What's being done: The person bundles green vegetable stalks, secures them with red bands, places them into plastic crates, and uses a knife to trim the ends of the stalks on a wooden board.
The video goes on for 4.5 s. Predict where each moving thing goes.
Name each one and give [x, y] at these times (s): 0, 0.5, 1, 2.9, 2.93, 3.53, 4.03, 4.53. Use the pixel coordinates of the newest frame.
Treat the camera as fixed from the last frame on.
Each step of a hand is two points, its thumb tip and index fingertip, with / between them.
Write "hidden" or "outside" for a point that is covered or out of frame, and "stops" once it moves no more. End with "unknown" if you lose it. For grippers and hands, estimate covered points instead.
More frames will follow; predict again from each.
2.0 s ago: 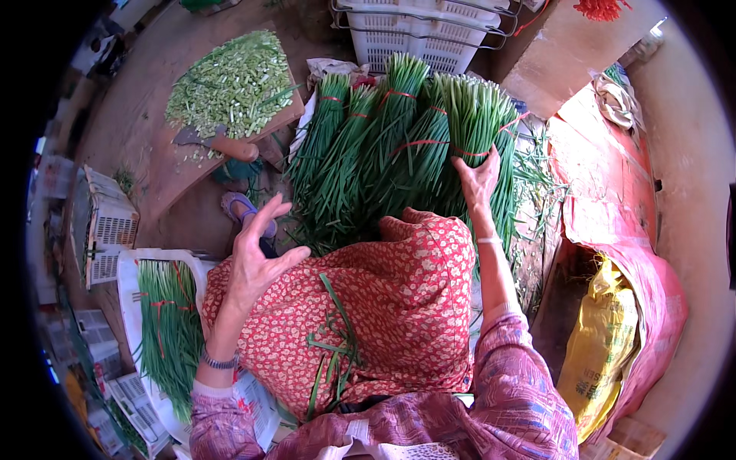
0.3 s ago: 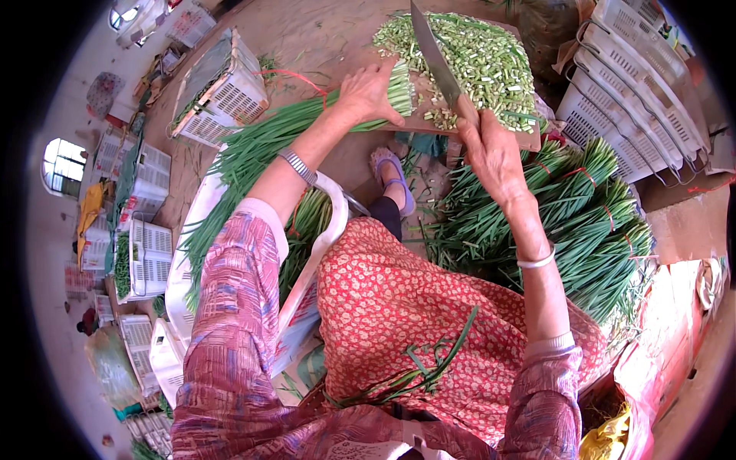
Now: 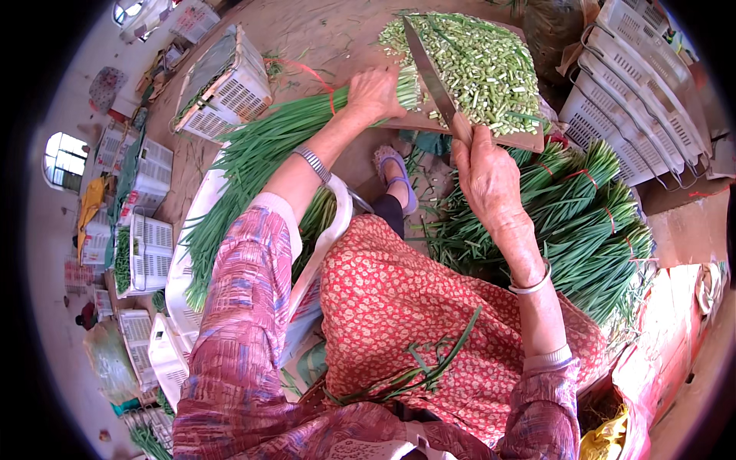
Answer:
banded bundle of green chives: [287, 129] [287, 131] [293, 127] [277, 333] [283, 333] [318, 346] [332, 339] [343, 343]
wooden-handled knife: [439, 94] [429, 100] [438, 175] stops
left hand: [399, 110]/[395, 69] [403, 108]/[394, 75] [407, 104]/[399, 80] [259, 350]/[257, 318] [266, 353]/[263, 323] [303, 372]/[303, 347] [313, 375]/[310, 345] [323, 381]/[322, 360]
right hand: [458, 144]/[476, 142] [452, 139]/[469, 140] [426, 103]/[429, 105] [303, 342]/[306, 291] [313, 340]/[316, 295] [505, 326]/[500, 311] [481, 307]/[470, 299] [420, 276]/[425, 263]

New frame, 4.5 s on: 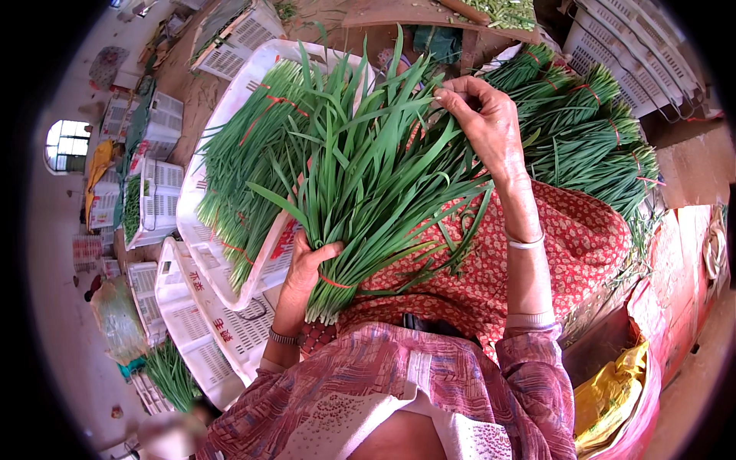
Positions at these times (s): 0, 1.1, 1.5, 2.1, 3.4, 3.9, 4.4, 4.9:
banded bundle of green chives: [362, 201] [379, 209] [385, 208] [383, 206] [406, 160] [371, 168] [372, 169] [382, 170]
left hand: [339, 246]/[339, 223] [357, 242]/[357, 222] [366, 239]/[363, 218] [372, 237]/[366, 215] [383, 219]/[363, 164] [350, 196]/[354, 151] [344, 182]/[343, 159] [364, 189]/[362, 164]
right hand: [441, 95]/[444, 93] [491, 89]/[479, 100] [471, 100]/[465, 94] [393, 148]/[397, 146] [386, 192]/[395, 169] [372, 201]/[377, 179] [443, 164]/[447, 153] [479, 81]/[484, 74]

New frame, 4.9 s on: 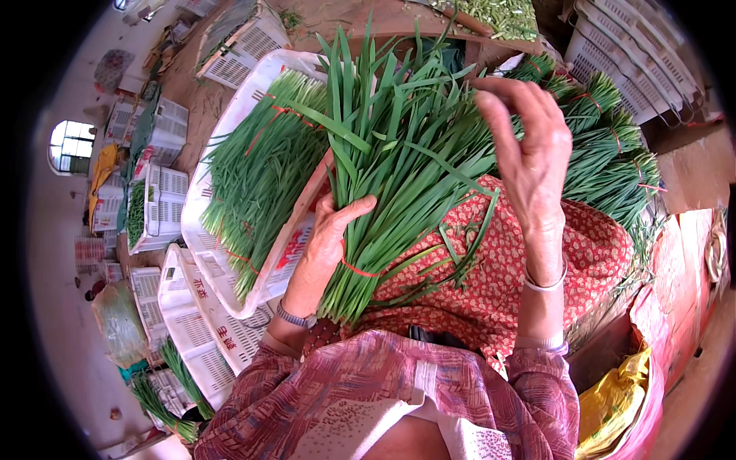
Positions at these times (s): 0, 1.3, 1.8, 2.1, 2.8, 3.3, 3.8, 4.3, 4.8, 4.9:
banded bundle of green chives: [389, 184] [382, 185] [383, 183] [381, 183] [374, 183] [360, 194] [361, 185] stops
left hand: [370, 202]/[369, 177] [361, 194]/[357, 171] [359, 191]/[358, 166] [357, 193]/[354, 167] [367, 194]/[365, 169] [342, 194]/[343, 172] [351, 192]/[350, 173] [359, 196]/[362, 180] stops
right hand: [485, 99]/[490, 91] [519, 95]/[512, 94] [475, 115]/[475, 114] [462, 108]/[467, 111] [387, 183]/[385, 156] [405, 208]/[400, 187] [392, 169]/[386, 159] [369, 164]/[379, 153] [366, 179]/[369, 177] [371, 176]/[370, 181]

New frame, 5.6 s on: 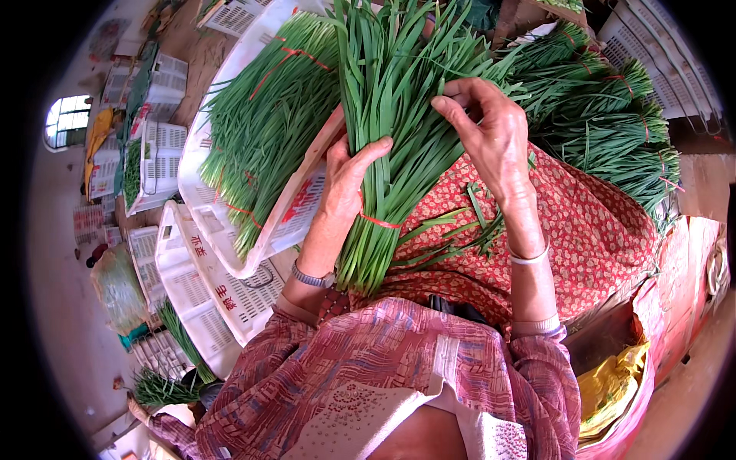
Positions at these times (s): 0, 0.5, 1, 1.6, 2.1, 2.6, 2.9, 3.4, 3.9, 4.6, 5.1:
banded bundle of green chives: [397, 132] [396, 130] [397, 132] [386, 131] [387, 129] [385, 132] [383, 133] [360, 134] [351, 116] [509, 121] [426, 92]
left hand: [387, 141]/[386, 122] [386, 143]/[386, 124] [372, 141]/[370, 120] [344, 147]/[345, 125] [346, 148]/[348, 124] [353, 143]/[353, 120] [371, 151]/[365, 119] [345, 152]/[350, 126] [335, 111]/[339, 99] [376, 79]/[431, 90] [344, 33]/[460, 22]
right hand: [441, 101]/[455, 95] [437, 96]/[436, 81] [474, 65]/[459, 69] [528, 83]/[518, 87] [534, 71]/[523, 78] [535, 91]/[537, 79] [395, 137]/[395, 94] [408, 160]/[404, 125] [478, 127]/[500, 96] [538, 113]/[493, 100] [526, 124]/[482, 124]

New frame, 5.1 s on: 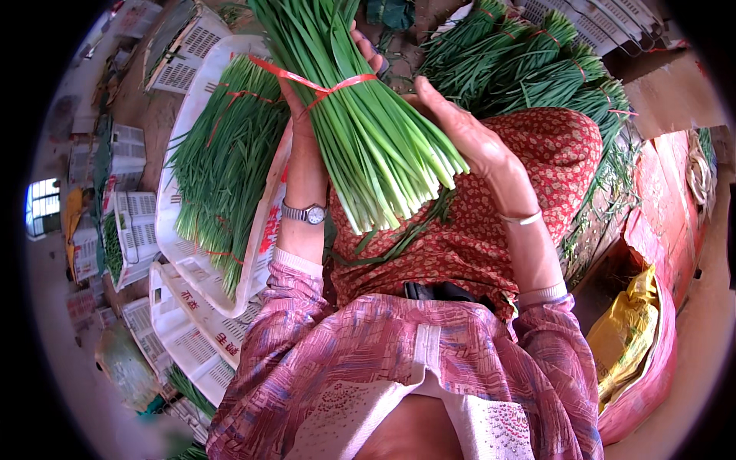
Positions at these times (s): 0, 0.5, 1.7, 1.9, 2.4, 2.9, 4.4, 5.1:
banded bundle of green chives: [339, 92] [279, 86] [616, 96] [688, 193] [578, 238] [586, 225] stops
banded bundle of green chives: [569, 101] [569, 101] [569, 101] [569, 101] [569, 101] [569, 101] [319, 191] [334, 236]
left hand: [264, 64]/[349, 26] [220, 75]/[270, 47] unknown
right hand: [419, 82]/[393, 101] [417, 42]/[402, 59] [621, 100]/[612, 66] [640, 213]/[634, 200] [541, 245]/[540, 248] [594, 118]/[611, 134] [424, 90]/[423, 82] [377, 172]/[376, 155]

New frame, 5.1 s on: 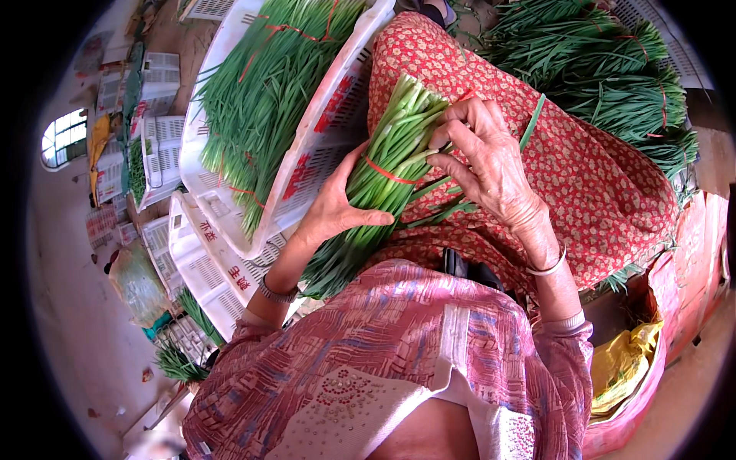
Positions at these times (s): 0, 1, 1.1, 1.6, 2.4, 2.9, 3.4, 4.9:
banded bundle of green chives: [374, 201] [368, 191] [369, 186] [392, 190] [403, 199] [411, 185] [387, 179] outside
left hand: [394, 222]/[376, 148] [399, 212]/[374, 141] [401, 214]/[376, 141] [402, 206]/[376, 137] [402, 210]/[376, 139] [425, 194]/[375, 106] [385, 177]/[380, 110] outside
right hand: [441, 158]/[445, 141] [425, 141]/[435, 117] [429, 134]/[438, 116] [458, 97]/[464, 91] [454, 104]/[442, 86] [419, 107]/[417, 96] [468, 58]/[465, 47] outside

